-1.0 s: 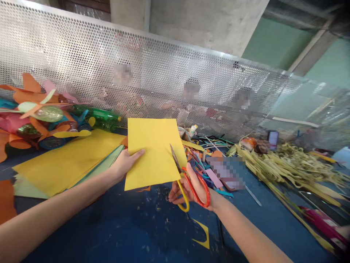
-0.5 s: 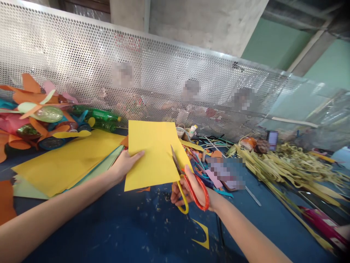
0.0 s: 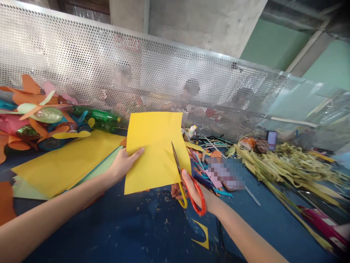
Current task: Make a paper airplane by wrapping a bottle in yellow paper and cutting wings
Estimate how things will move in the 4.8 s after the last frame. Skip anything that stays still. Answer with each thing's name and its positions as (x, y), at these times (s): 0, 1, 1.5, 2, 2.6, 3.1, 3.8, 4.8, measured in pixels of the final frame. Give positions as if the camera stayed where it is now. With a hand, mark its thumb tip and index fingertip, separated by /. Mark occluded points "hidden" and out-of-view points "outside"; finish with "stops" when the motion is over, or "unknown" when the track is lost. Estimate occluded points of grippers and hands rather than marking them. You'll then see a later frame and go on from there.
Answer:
right hand: (179, 172)/(170, 186) (187, 165)/(178, 195) (180, 171)/(168, 176) (180, 171)/(174, 189) (183, 171)/(181, 191) stops

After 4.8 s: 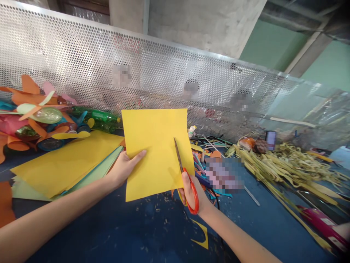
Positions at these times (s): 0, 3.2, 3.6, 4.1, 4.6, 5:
yellow paper sheet: (157, 153) (161, 163) (157, 165) (159, 176) (161, 184) (163, 192)
left hand: (148, 153)/(148, 151) (141, 149)/(151, 150) (148, 154)/(152, 151) (153, 161)/(157, 159) (142, 140)/(142, 123) (160, 148)/(170, 131)

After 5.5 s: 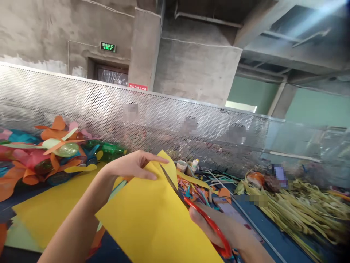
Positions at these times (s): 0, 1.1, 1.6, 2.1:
yellow paper sheet: (156, 219) (147, 228) (145, 228) (144, 228)
red and yellow scissors: (194, 210) (187, 213) stops
left hand: (156, 178)/(169, 163) (149, 188)/(166, 167) stops
right hand: (186, 210)/(175, 216) (180, 212)/(171, 223) (182, 214)/(167, 209) (180, 210)/(169, 217)

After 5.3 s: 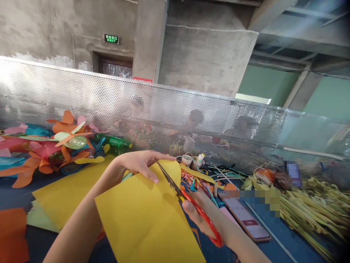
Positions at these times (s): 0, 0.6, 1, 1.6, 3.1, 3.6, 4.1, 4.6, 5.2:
yellow paper sheet: (149, 219) (148, 218) (148, 218) (147, 216) (144, 209) (146, 209) (146, 209) (153, 207) (187, 181)
red and yellow scissors: (189, 202) (191, 198) (192, 196) (201, 209) (206, 233) stops
yellow paper strip: hidden hidden (172, 170) (170, 180) (196, 174) (197, 172) (200, 175) (208, 179) (208, 179)
left hand: (158, 184)/(178, 161) (160, 182)/(176, 161) (160, 182)/(176, 158) (150, 175)/(162, 162) (160, 175)/(173, 161) (160, 176)/(174, 163) (160, 175)/(174, 162) (160, 175)/(174, 163) (153, 165)/(155, 153)
right hand: (179, 203)/(188, 217) (180, 199)/(194, 210) (183, 194)/(194, 211) (195, 215)/(209, 216) (200, 181)/(199, 175) (198, 179)/(198, 176) (197, 180)/(195, 181) (179, 190)/(175, 182) (199, 173)/(198, 172)

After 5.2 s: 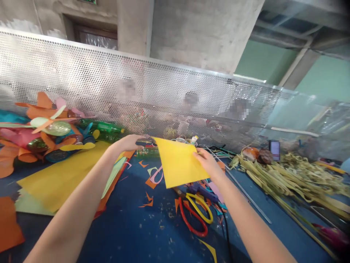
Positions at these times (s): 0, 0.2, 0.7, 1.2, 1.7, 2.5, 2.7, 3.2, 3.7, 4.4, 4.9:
yellow paper sheet: (180, 162) (186, 153) (171, 168) (163, 176) (163, 178) (169, 182) (166, 187) (167, 187) (164, 181) (176, 160) (168, 165)
green plastic bottle: (149, 151) (154, 153) (147, 150) (137, 165) (145, 165) (162, 166) (162, 167) (164, 171) (164, 172) (186, 156) (176, 166)
left hand: (146, 149)/(148, 137) (145, 160)/(149, 145) (149, 151)/(151, 143) (141, 154)/(147, 155) unknown
right hand: (191, 154)/(191, 153) (197, 151)/(195, 152) (182, 160)/(181, 160) (175, 169)/(175, 169) (176, 165)/(180, 160) (172, 172)/(167, 154) (171, 177)/(167, 156) (170, 184)/(168, 158) (170, 186)/(168, 160) (183, 160)/(183, 146) (175, 163)/(171, 158)

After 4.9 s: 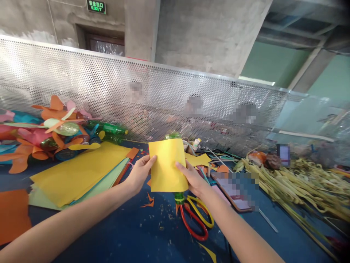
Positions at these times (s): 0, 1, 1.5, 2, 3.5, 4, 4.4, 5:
yellow paper sheet: (168, 166) (169, 165) (165, 162) (162, 155) (171, 198) (172, 198) (173, 203) (179, 209)
green plastic bottle: (176, 167) (175, 165) (160, 162) (155, 160) (166, 187) (165, 187) (166, 196) (166, 203)
left hand: (158, 156)/(161, 159) (154, 156)/(152, 158) (175, 177)/(173, 160) (160, 160)/(160, 153) (171, 193)/(174, 167) (172, 186)/(174, 164) (176, 190)/(176, 167) (178, 196)/(180, 173)
right hand: (175, 163)/(172, 159) (168, 168)/(177, 152) (173, 170)/(169, 158) (162, 180)/(162, 162) (179, 178)/(175, 163) (179, 170)/(179, 159) (177, 169)/(181, 163) (184, 171)/(180, 160)

